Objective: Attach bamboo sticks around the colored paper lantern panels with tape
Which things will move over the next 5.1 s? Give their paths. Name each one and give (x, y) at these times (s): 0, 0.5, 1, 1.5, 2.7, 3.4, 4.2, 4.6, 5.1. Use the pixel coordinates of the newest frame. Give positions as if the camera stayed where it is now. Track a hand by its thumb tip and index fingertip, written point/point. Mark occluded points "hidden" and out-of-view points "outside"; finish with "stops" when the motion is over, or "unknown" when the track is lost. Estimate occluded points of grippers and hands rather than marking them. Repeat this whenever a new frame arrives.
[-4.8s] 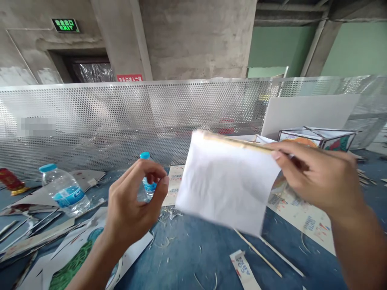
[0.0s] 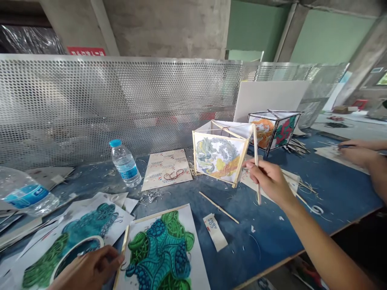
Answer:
teal and green painted paper panel: (160, 251) (164, 233) stops
long bamboo stick: (257, 164) (263, 133) (269, 141) (237, 122) (188, 121) (295, 180) (277, 112) (287, 120) (273, 145)
light-framed paper lantern: (221, 153) (221, 153) (221, 153) (213, 149) (206, 154) (206, 150) stops
dark-framed orange dragon lantern: (274, 130) (274, 130) (274, 130) (274, 130) (274, 130) (274, 130) (269, 130) (280, 115) (323, 67)
left hand: (126, 253)/(117, 261) (176, 215)/(178, 211) (177, 210)/(181, 206) (177, 210)/(179, 206) (176, 211)/(178, 211) (174, 204)/(175, 204) (173, 200)/(176, 193) (174, 201)/(179, 194) (168, 196)/(176, 183)
right hand: (248, 163)/(242, 166) (255, 136)/(249, 135) (260, 144)/(255, 136) (229, 135)/(233, 136) (184, 132)/(194, 135) (294, 171)/(278, 179) (274, 111)/(278, 110) (279, 123)/(284, 120) (273, 144)/(277, 142)

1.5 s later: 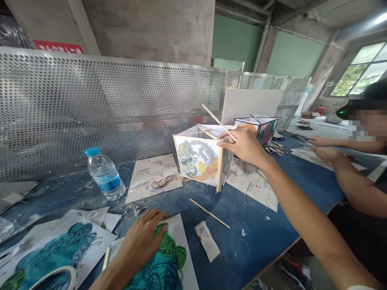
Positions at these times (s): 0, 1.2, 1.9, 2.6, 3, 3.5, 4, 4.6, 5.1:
long bamboo stick: (225, 129) (178, 128) (278, 185) (259, 119) (268, 126) (258, 149) (230, 216) (204, 209) (248, 146)
light-framed paper lantern: (203, 156) (196, 161) (196, 156) (196, 156) (196, 156) (196, 156) (196, 156) (196, 156) (197, 168)
dark-framed orange dragon lantern: (257, 130) (257, 130) (257, 130) (254, 134) (262, 121) (299, 81) (196, 80) (57, 53) outside
left hand: (167, 223)/(169, 218) (165, 225)/(168, 223) (164, 216)/(165, 217) (163, 212)/(166, 204) (164, 213)/(169, 204) (156, 210)/(166, 195) unknown
right hand: (218, 142)/(222, 142) (173, 139)/(183, 142) (279, 176)/(266, 184) (257, 118)/(260, 117) (262, 129)/(265, 126) (259, 149)/(261, 147) (223, 179)/(218, 186) (197, 173)/(188, 179) (209, 158)/(212, 148)

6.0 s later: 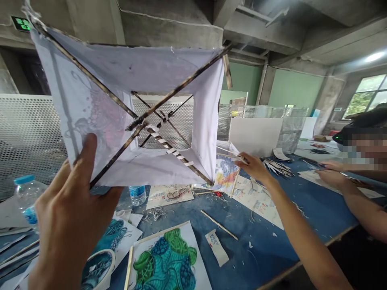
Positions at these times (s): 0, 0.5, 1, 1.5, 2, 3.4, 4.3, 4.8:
long bamboo stick: (233, 155) (271, 174) (271, 168) (249, 157) (286, 163) (224, 152) (209, 225) (202, 237)
light-framed paper lantern: (223, 172) (237, 152) (249, 153) (241, 169) stops
dark-framed orange dragon lantern: (142, 117) (153, 124) (162, 130) (187, 155) (190, 163) (192, 173) stops
right hand: (235, 162)/(237, 160) (274, 179)/(269, 174) (269, 165)/(273, 159) (249, 160)/(256, 161) (253, 158)/(245, 155) (224, 158)/(219, 169) (204, 214)/(206, 217) (198, 235)/(207, 243)

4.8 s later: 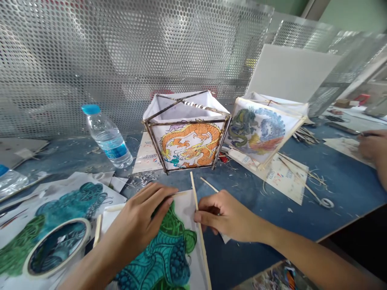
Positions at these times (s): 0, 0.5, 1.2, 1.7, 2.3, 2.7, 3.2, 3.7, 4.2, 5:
long bamboo stick: (199, 222) (201, 225) (207, 203) (204, 248) (200, 241) (197, 248) (199, 242) stops
left hand: (171, 200)/(180, 192) (170, 199)/(178, 193) (184, 179)/(187, 179) (180, 195)/(188, 182) (176, 211)/(196, 199) stops
right hand: (192, 221)/(205, 228) (195, 217)/(213, 225) (201, 186)/(207, 200) (198, 224)/(195, 221) (198, 217)/(191, 216) (194, 235)/(188, 230) (198, 237)/(190, 226) (205, 274)/(197, 258) (204, 276)/(197, 257) outside

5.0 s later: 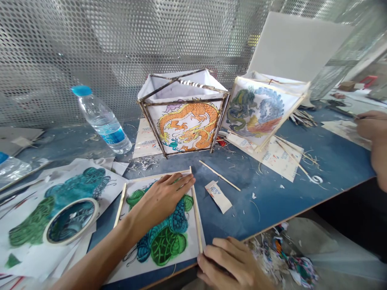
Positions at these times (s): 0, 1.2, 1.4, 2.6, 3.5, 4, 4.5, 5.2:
long bamboo stick: (197, 213) (195, 204) stops
roll of white tape: (71, 221) (74, 248) (164, 200) (172, 157) (126, 147) (102, 151) (101, 151) (96, 157)
left hand: (177, 191)/(195, 181) (90, 237)/(96, 225) (145, 229)/(147, 223) (159, 187)/(187, 189) (152, 162)/(157, 174) (135, 158)/(144, 167) (132, 158)/(143, 161) (132, 157)/(140, 164)
right hand: (203, 262)/(199, 257) (212, 282)/(198, 268) (207, 214)/(185, 186) (180, 125)/(175, 122) (144, 165)/(146, 148) (128, 149)/(120, 136) (127, 149)/(111, 131) (130, 155)/(116, 143)

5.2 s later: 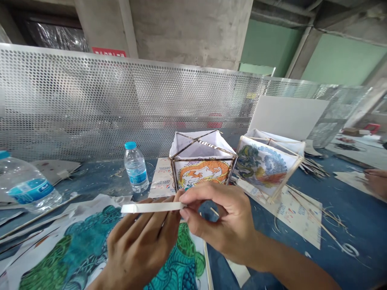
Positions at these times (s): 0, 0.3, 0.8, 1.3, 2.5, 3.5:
roll of white tape: (152, 208) (152, 210) (150, 215) (151, 216) (142, 203) (96, 249)
strip of white tape: hidden hidden hidden hidden (225, 193) (290, 288)
left hand: (174, 210)/(177, 215) (172, 205)/(181, 209) (173, 206)/(179, 208) (169, 202)/(174, 210) (171, 221)/(167, 237) (133, 262)/(128, 273)
right hand: (182, 214)/(180, 207) (186, 211)/(182, 210) (184, 211)/(181, 211) (186, 211)/(183, 211) (273, 174)/(271, 174) outside

